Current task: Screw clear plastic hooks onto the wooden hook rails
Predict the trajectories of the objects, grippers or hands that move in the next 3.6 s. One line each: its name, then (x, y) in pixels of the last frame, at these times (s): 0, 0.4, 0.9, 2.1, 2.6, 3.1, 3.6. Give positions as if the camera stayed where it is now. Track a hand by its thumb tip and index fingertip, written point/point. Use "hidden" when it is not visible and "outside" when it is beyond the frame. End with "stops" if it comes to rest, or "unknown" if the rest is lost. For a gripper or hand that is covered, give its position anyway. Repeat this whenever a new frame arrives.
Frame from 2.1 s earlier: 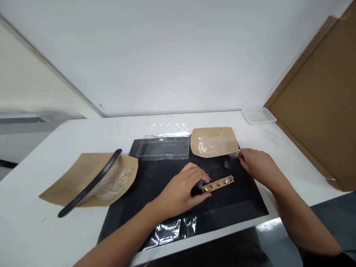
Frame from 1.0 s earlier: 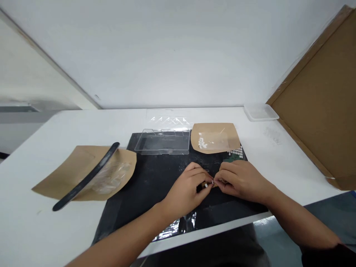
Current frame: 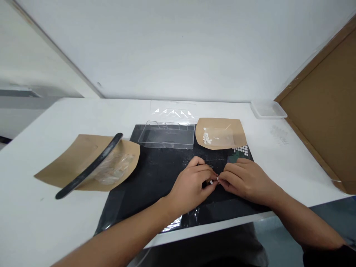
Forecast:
right hand: (222, 178)/(224, 181) (221, 179)/(226, 183) (225, 179)/(224, 183) (225, 179)/(230, 179) (227, 182)/(227, 181) (227, 181)/(227, 179) (230, 179)/(225, 182)

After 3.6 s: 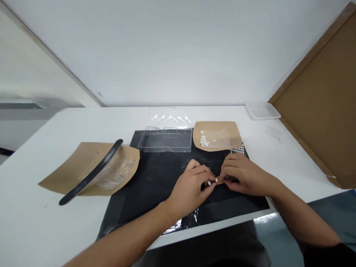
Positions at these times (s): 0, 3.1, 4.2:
left hand: (217, 182)/(217, 184) (72, 182)/(110, 192) (202, 162)/(200, 171)
right hand: (227, 179)/(222, 182) (249, 148)/(249, 152) (243, 155)/(243, 158)

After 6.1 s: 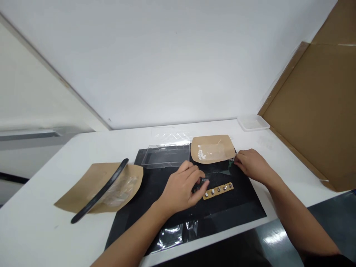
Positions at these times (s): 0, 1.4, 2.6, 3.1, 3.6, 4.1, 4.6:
left hand: (207, 181)/(205, 180) (221, 190)/(218, 191) stops
right hand: (236, 162)/(237, 164) (222, 187)/(224, 188) stops

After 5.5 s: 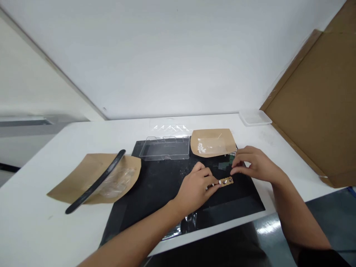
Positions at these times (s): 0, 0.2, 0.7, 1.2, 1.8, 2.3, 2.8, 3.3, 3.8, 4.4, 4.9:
left hand: (220, 185)/(219, 185) (220, 185)/(218, 185) (219, 184)/(218, 185) (220, 185)/(218, 184) (220, 185)/(219, 183) (225, 186)/(224, 176) (225, 185)/(224, 181) (207, 169)/(214, 168) (206, 168)/(214, 165) (202, 169)/(207, 167) (190, 159)/(198, 155)
right hand: (230, 172)/(234, 170) (240, 158)/(242, 158) (239, 160)/(238, 159) (238, 157)/(238, 160) (241, 156)/(239, 159) (235, 165)/(234, 166) (231, 178)/(231, 178) (236, 169)/(236, 170) (238, 161)/(236, 162) (238, 161)/(237, 162) (244, 160)/(243, 162)

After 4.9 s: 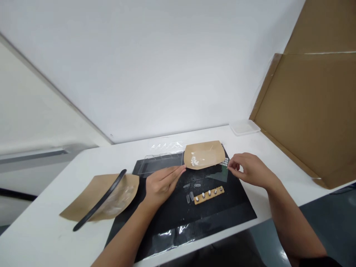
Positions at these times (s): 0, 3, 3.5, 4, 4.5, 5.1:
left hand: (181, 172)/(187, 168) (162, 167)/(155, 167) (180, 177)/(181, 170) (206, 190)/(207, 179) (217, 191)/(217, 190) (215, 191)/(216, 193)
right hand: (231, 169)/(230, 170) (243, 170)/(244, 172) (242, 170)/(243, 172) (239, 177)/(240, 178) (239, 178)/(240, 180) (234, 174)/(234, 176)

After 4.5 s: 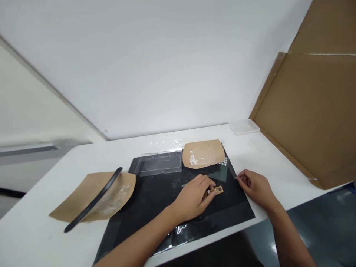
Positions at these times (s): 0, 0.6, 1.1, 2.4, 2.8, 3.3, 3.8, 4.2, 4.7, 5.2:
right hand: (238, 178)/(239, 180) (234, 174)/(234, 176) (219, 184)/(219, 186) (220, 190)/(220, 191) (220, 188)/(221, 189) (220, 188)/(219, 189) (220, 191)/(219, 191) (217, 192)/(218, 192) (219, 192)/(218, 193) (222, 169)/(223, 164)

